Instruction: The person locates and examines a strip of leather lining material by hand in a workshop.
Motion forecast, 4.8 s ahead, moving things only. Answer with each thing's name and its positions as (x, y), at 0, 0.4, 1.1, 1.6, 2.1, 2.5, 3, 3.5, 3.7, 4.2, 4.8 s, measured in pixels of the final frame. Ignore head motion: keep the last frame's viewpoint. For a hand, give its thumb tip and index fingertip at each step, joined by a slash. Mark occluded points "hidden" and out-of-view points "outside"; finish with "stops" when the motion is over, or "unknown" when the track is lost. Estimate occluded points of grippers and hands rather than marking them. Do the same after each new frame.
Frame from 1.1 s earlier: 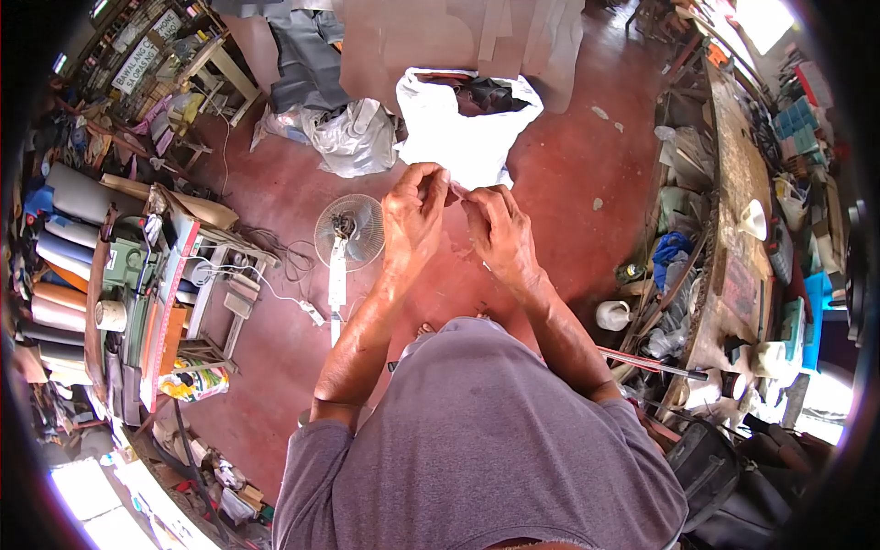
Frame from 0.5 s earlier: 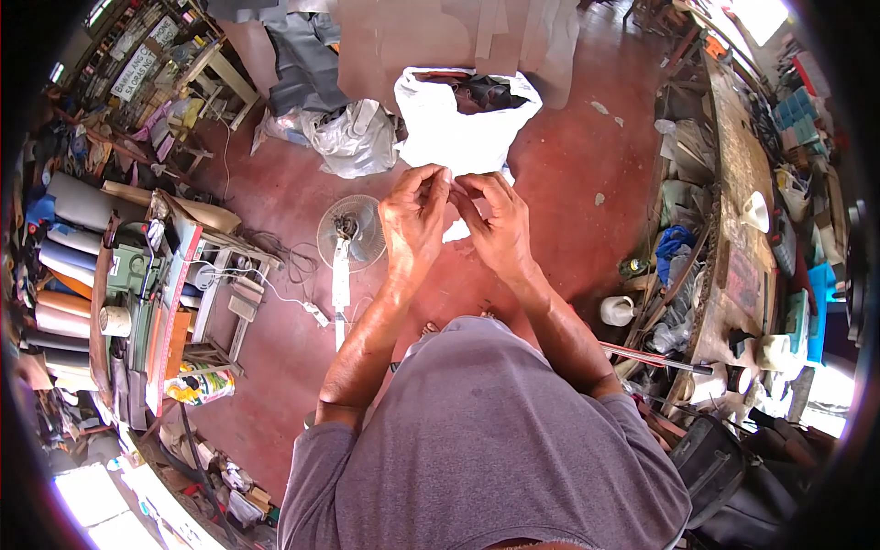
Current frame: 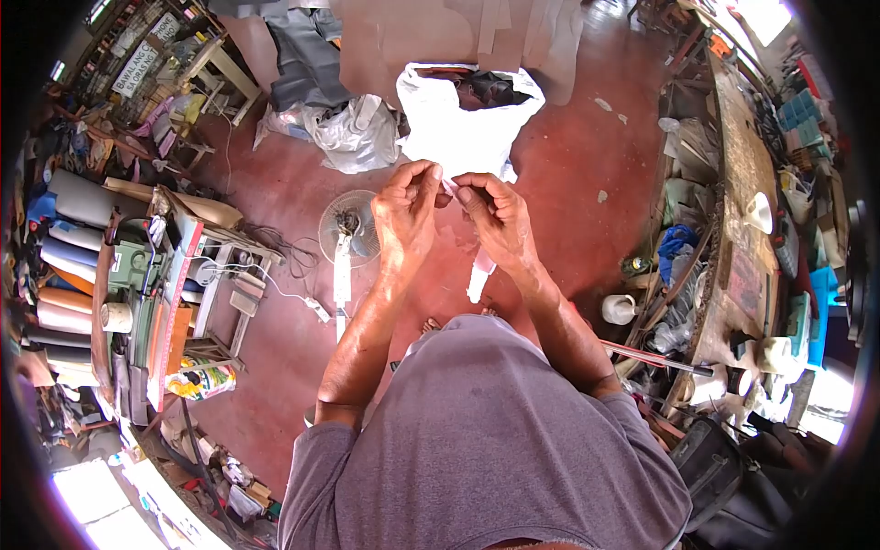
thin pale pink strip of lining material: (476, 247) (459, 214) (466, 218) (458, 216) (453, 217) (452, 212) (450, 240) (459, 231) (462, 230) (468, 240) (465, 232)
left hand: (438, 170)/(437, 169) (442, 184)/(442, 178) (436, 212)/(446, 197) (436, 215)/(448, 201) (435, 207)/(438, 207) (436, 203)/(443, 202) (435, 204)/(442, 199) (431, 209)/(435, 199) (431, 207)/(437, 198) (441, 204)/(446, 194) (439, 210)/(446, 200)
right hand: (460, 194)/(455, 186) (468, 204)/(470, 194) (473, 210)/(471, 201) (467, 216)/(470, 202) (465, 225)/(469, 208) (462, 229)/(453, 210) (455, 209)/(454, 204) (449, 215)/(453, 205) (453, 218)/(457, 204) (460, 213)/(464, 196) (458, 229)/(458, 211)

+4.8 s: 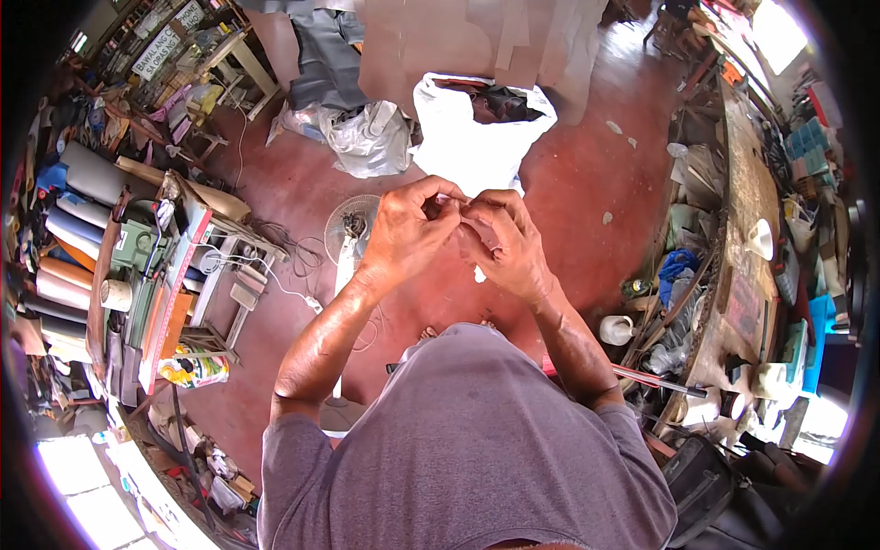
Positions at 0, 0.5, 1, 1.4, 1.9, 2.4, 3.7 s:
thin pale pink strip of lining material: (474, 231) (464, 236) (468, 216) (496, 192) (498, 148) (387, 72) (322, 30)
left hand: (452, 209)/(459, 200) (444, 214)/(449, 205) (454, 207)/(462, 193) (476, 193)/(482, 175) (482, 153)/(478, 142) (379, 80)/(377, 60) (317, 29)/(314, 29)
right hand: (468, 228)/(470, 210) (468, 221)/(468, 208) (476, 213)/(485, 200) (499, 195)/(512, 181) (500, 159)/(512, 142) (396, 78)/(393, 59) (326, 31)/(326, 29)

